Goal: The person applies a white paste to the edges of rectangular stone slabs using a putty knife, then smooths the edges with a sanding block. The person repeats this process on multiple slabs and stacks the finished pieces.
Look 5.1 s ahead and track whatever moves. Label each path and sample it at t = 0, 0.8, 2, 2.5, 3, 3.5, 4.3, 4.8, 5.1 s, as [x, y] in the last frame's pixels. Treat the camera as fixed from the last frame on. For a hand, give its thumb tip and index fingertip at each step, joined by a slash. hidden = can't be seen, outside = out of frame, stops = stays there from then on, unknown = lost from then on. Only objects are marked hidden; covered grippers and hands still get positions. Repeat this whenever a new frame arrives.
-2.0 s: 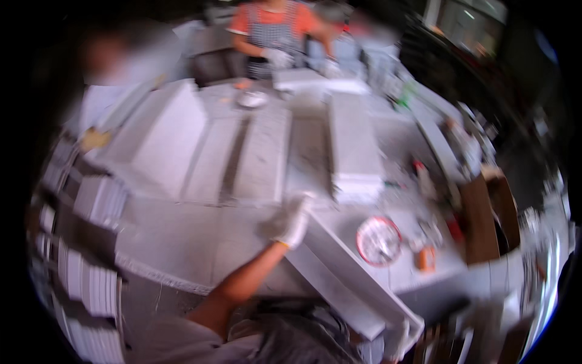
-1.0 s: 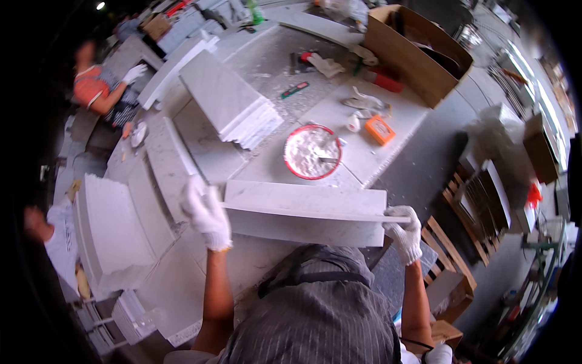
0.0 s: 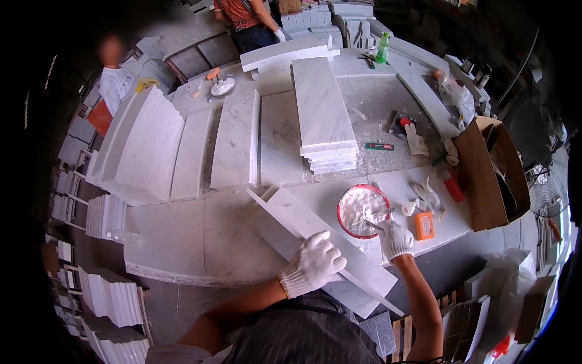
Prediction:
white marble slab: [323, 257] [335, 262] [336, 263] [339, 263] [335, 261] [328, 261] [332, 258] [327, 251] [329, 253]
metal putty knife: [374, 225] [392, 299] [393, 311] [424, 308] [421, 303] [397, 359] [441, 283] [379, 226] [375, 228]
right hand: [379, 230]/[383, 226] [407, 304]/[405, 295] [409, 310]/[405, 304] [423, 318]/[424, 312] [419, 313]/[423, 300] [371, 321]/[373, 317] [433, 298]/[436, 290] [390, 231]/[388, 228] [392, 234]/[393, 223]

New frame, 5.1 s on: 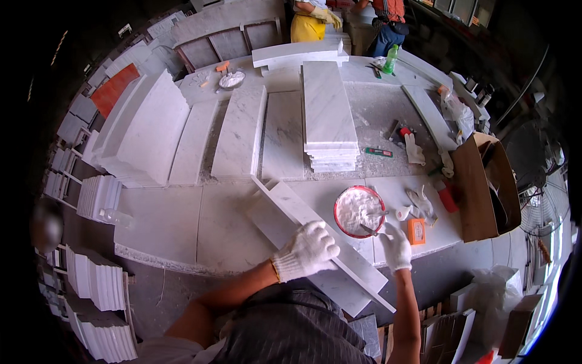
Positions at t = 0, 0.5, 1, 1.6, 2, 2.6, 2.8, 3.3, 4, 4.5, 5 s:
white marble slab: [323, 248] [322, 248] [322, 242] [274, 262] [205, 215] [128, 156] [115, 129] [128, 113] [129, 111] [128, 110] [134, 107]
left hand: [331, 266]/[329, 251] [281, 209]/[277, 176] [273, 186]/[269, 191] [206, 266]/[214, 263] [179, 295]/[183, 277] [123, 223]/[123, 213] [106, 178]/[111, 174] [120, 149]/[118, 144] [119, 145]/[119, 140] [110, 152]/[117, 153] [95, 159]/[97, 158]
right hand: [384, 238]/[387, 228] [365, 305]/[376, 289] [389, 295]/[384, 293] [387, 247]/[368, 238] [266, 164]/[249, 155] [145, 146]/[151, 142] [171, 181]/[176, 174] [249, 209]/[254, 205] [256, 211]/[261, 207] [256, 216]/[257, 212] [255, 225]/[253, 225]

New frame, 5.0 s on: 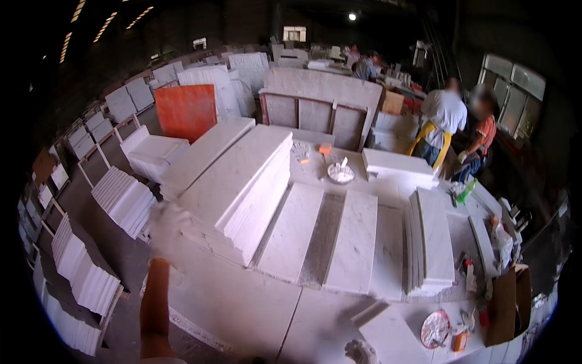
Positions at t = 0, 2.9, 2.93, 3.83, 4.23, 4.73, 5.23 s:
left hand: [173, 209]/[176, 210] [370, 345]/[382, 332] [368, 350]/[379, 337] outside/[407, 350] outside/[421, 353] [369, 343]/[374, 327] [362, 329]/[362, 313]
right hand: [362, 338]/[353, 335] [378, 329]/[384, 318] [377, 331]/[383, 319] outside outside outside outside

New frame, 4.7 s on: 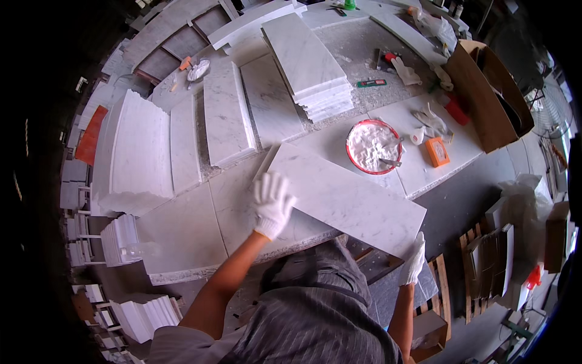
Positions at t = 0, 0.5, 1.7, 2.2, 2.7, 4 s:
left hand: [294, 200]/[286, 180] [275, 189]/[265, 172] [284, 180]/[280, 162] [359, 218]/[366, 193] [244, 174]/[244, 164] [261, 173]/[263, 178]
right hand: [420, 241]/[417, 232] [419, 237]/[416, 231] [427, 256]/[435, 252] [413, 258]/[417, 252] [418, 247]/[417, 241] [411, 258]/[412, 251]

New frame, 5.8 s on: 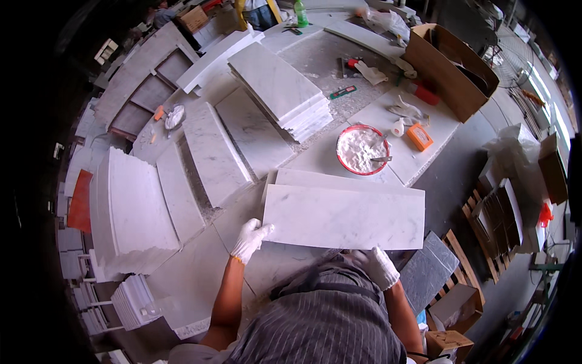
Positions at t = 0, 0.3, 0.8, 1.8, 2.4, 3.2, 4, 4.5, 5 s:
white marble slab: [344, 217] [340, 217] [349, 216] [429, 154] [297, 236] [145, 249] [87, 246] [93, 233] [102, 226]
left hand: [271, 226]/[264, 233] [270, 230]/[264, 237] [324, 205]/[308, 194] [454, 177]/[453, 168] [264, 266]/[261, 253] [149, 298]/[153, 291] [86, 263]/[91, 257] [88, 249]/[94, 243] [94, 250]/[99, 246]
right hand: [379, 246]/[359, 247] [365, 240]/[354, 238] [371, 239]/[365, 236] [363, 242]/[353, 236] [337, 222]/[322, 220] [163, 252]/[167, 248] [232, 270]/[232, 266] [242, 263]/[243, 261] [237, 264]/[237, 261]

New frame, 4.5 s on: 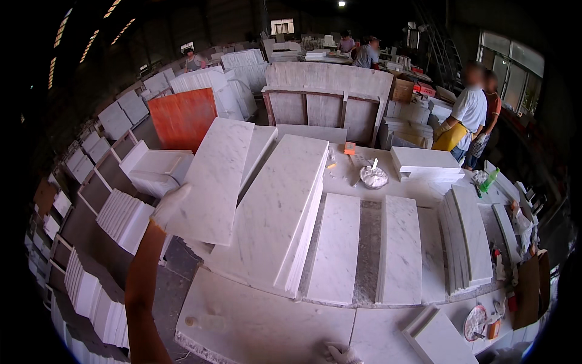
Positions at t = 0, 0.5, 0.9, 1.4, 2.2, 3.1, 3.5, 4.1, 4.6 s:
white marble slab: [211, 179] [246, 199] [269, 204] [273, 203] [279, 201] stops
left hand: [188, 187]/[199, 188] [207, 210]/[216, 212] [243, 206]/[248, 207] [246, 209]/[249, 210] [238, 197]/[226, 200] [267, 136]/[262, 129] [258, 134]/[251, 127] [273, 148]/[274, 140] [251, 132]/[247, 130]
right hand: [328, 344]/[325, 340] [327, 343]/[324, 339] [329, 343]/[326, 339] [327, 342]/[325, 337] [326, 342]/[324, 338] [332, 331]/[330, 322] stops

